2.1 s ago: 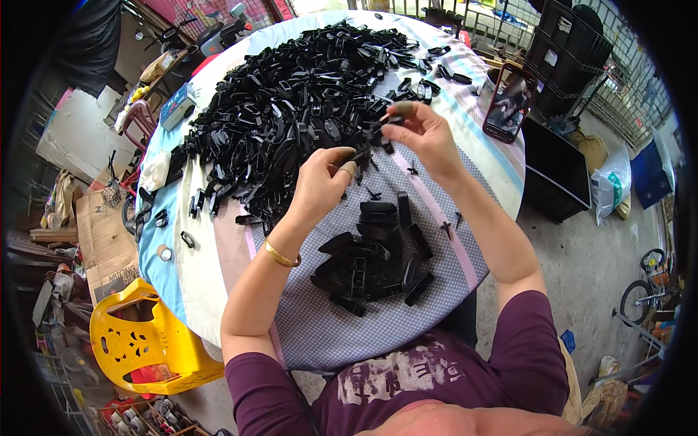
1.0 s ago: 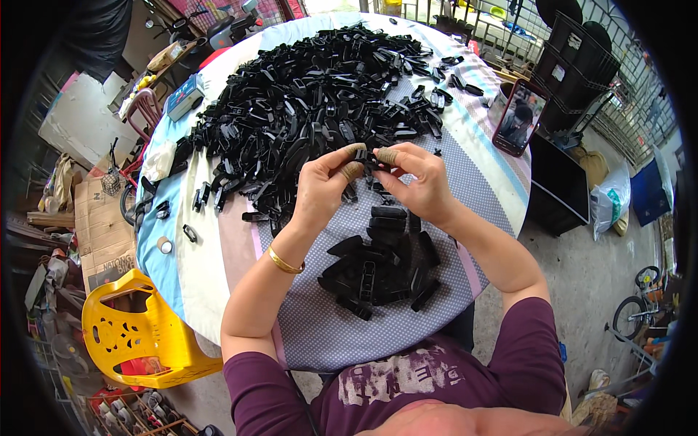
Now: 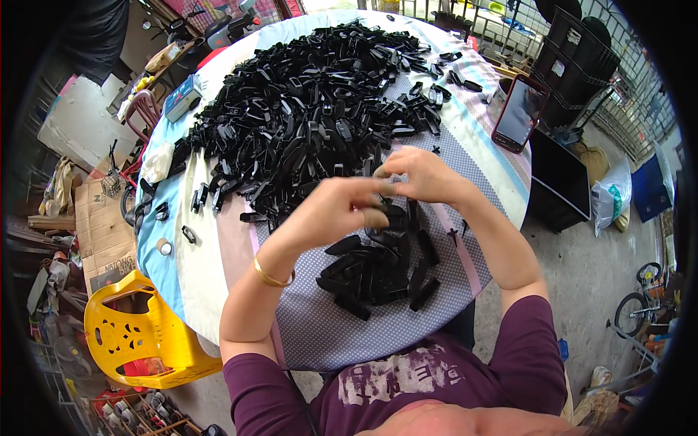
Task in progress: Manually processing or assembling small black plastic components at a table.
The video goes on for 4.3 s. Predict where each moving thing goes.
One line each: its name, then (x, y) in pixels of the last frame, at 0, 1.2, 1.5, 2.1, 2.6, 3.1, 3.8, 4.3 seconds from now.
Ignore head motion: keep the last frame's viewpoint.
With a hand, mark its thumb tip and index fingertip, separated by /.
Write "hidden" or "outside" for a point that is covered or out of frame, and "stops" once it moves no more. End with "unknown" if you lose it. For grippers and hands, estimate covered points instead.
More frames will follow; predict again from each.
black plastic clip: hidden (372, 149) (369, 157) (369, 167) hidden hidden hidden hidden
left hand: (382, 224)/(389, 197) (360, 155)/(359, 135) (358, 158)/(360, 138) (360, 162)/(367, 146) (395, 151)/(396, 146) (383, 109)/(382, 99) (352, 172)/(351, 150) (356, 170)/(356, 146)
right hand: (387, 189)/(379, 175) (379, 162)/(374, 142) (368, 169)/(370, 155) (363, 185)/(360, 168) (396, 163)/(396, 150) (405, 137)/(417, 131) (371, 172)/(368, 148) (364, 177)/(366, 159)

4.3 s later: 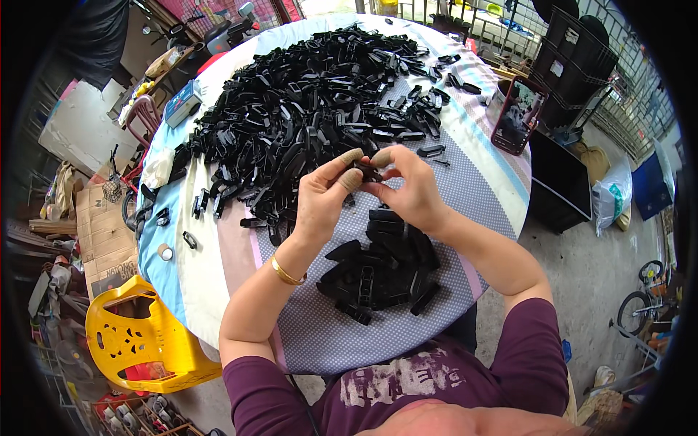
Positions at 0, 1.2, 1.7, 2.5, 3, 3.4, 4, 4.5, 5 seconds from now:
black plastic clip: hidden (358, 170) (372, 165) (358, 169) (366, 182) hidden hidden hidden hidden
black plastic clip half: hidden hidden hidden hidden hidden hidden hidden (385, 157) (363, 168)
left hand: (357, 174)/(358, 151) (345, 163)/(356, 154) (362, 185)/(354, 159) (355, 178)/(349, 151) (353, 181)/(357, 158) (388, 233)/(398, 203) (397, 133)/(399, 123) (336, 161)/(344, 148) (345, 168)/(346, 146)
right hand: (366, 182)/(368, 163) (366, 165)/(362, 153) (383, 165)/(371, 151) (370, 182)/(363, 160) (359, 199)/(361, 190) (418, 171)/(403, 155) (425, 126)/(421, 116) (386, 158)/(373, 143) (363, 192)/(354, 178)

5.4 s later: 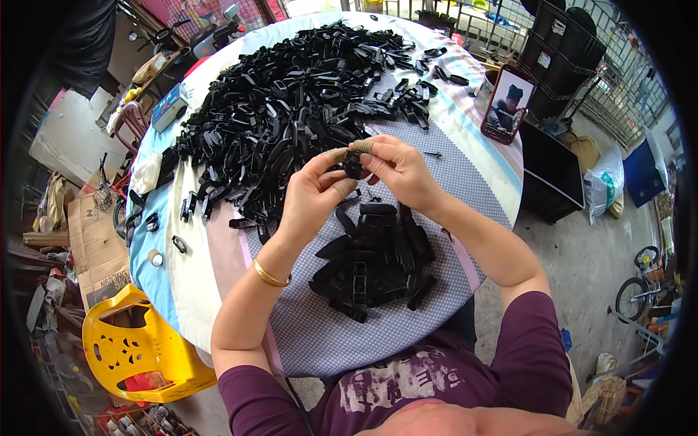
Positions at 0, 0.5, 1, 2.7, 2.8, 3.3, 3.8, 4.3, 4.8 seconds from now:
black plastic clip: (353, 165) (351, 164) (353, 175) hidden hidden (356, 199) (351, 230) hidden hidden
left hand: (349, 176)/(350, 153) (340, 169)/(340, 152) (341, 173)/(345, 156) outside/(109, 186) outside/(103, 195) (310, 200)/(306, 170) (306, 189)/(304, 172) (340, 209)/(335, 191) (337, 200)/(327, 171)
right hand: (363, 159)/(352, 148) (358, 167)/(350, 167) (348, 194)/(344, 174) (351, 202)/(343, 182) (353, 204)/(344, 183) (352, 212)/(346, 191) (357, 245)/(350, 222) (355, 211)/(335, 180) (350, 199)/(342, 180)

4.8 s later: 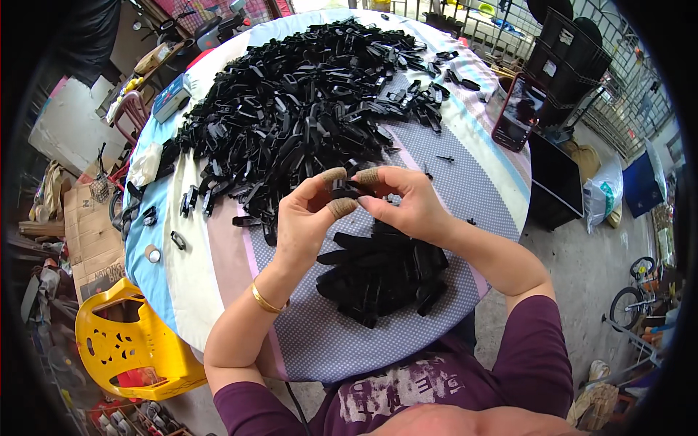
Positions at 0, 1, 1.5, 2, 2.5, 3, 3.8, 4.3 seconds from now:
black plastic clip: (349, 189) (352, 204) hidden hidden hidden hidden hidden hidden
black plastic clip: hidden hidden hidden (373, 127) (362, 132) (332, 166) (337, 173) (333, 182)
black plastic clip half: hidden hidden hidden hidden (315, 146) (317, 164) (326, 170) hidden
left hand: (350, 201)/(340, 170) (350, 209)/(353, 185) (385, 250)/(389, 226) (345, 153)/(346, 150) (328, 150)/(314, 142) (320, 176)/(320, 155) (331, 181)/(327, 157) (321, 180)/(326, 163)
right hand: (364, 201)/(356, 181) (354, 224)/(351, 206) (360, 148)/(357, 139) (382, 140)/(356, 109) (363, 140)/(353, 113) (344, 181)/(337, 156) (342, 185)/(338, 165) (332, 198)/(335, 180)

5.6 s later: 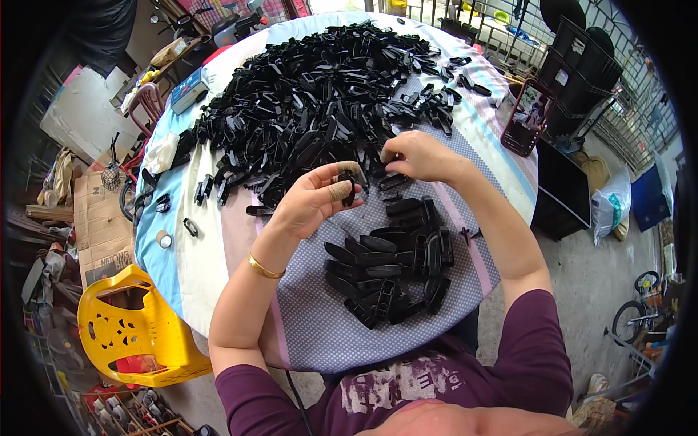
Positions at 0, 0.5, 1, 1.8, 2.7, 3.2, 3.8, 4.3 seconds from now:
black plastic clip: (347, 187) (354, 182) (343, 166) (346, 180) hidden hidden hidden hidden
black plastic clip half: hidden (367, 147) (354, 166) hidden hidden hidden hidden hidden
black plastic clip half: hidden hidden hidden hidden hidden (403, 102) (367, 136) (361, 164)
left hand: (347, 182)/(356, 165) (354, 189)/(352, 167) (337, 178)/(332, 156) (336, 179)/(342, 160) (371, 166)/(377, 154) (369, 133)/(376, 121) (344, 166)/(342, 147) (348, 176)/(343, 153)
right hand: (393, 169)/(388, 161) (365, 156)/(357, 134) (355, 182)/(356, 165) (342, 201)/(351, 188) (403, 154)/(402, 144) (401, 111)/(400, 95) (371, 158)/(361, 128) (359, 156)/(357, 160)

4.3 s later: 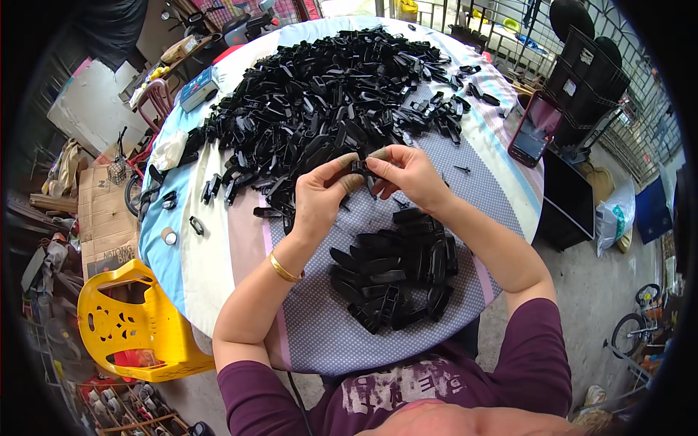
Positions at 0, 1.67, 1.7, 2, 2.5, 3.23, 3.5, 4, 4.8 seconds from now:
black plastic clip: hidden (355, 164) (355, 168) (360, 166) (349, 172) (356, 161) (359, 169) (371, 182) hidden
black plastic clip half: hidden hidden hidden hidden (390, 140) (368, 164) (369, 173) hidden hidden
left hand: (357, 181)/(352, 158) (357, 172)/(364, 162) (353, 172)/(363, 165) (359, 169)/(367, 165) (366, 178)/(357, 158) (350, 172)/(348, 151) (348, 167)/(352, 150) (366, 187)/(370, 167) (403, 161)/(409, 149)
right hand: (368, 162)/(366, 165) (372, 175)/(367, 154) (364, 185)/(358, 164) (435, 125)/(443, 124) (393, 152)/(393, 143) (375, 177)/(366, 155) (368, 184)/(363, 160) (383, 194)/(371, 185) (413, 159)/(419, 150)

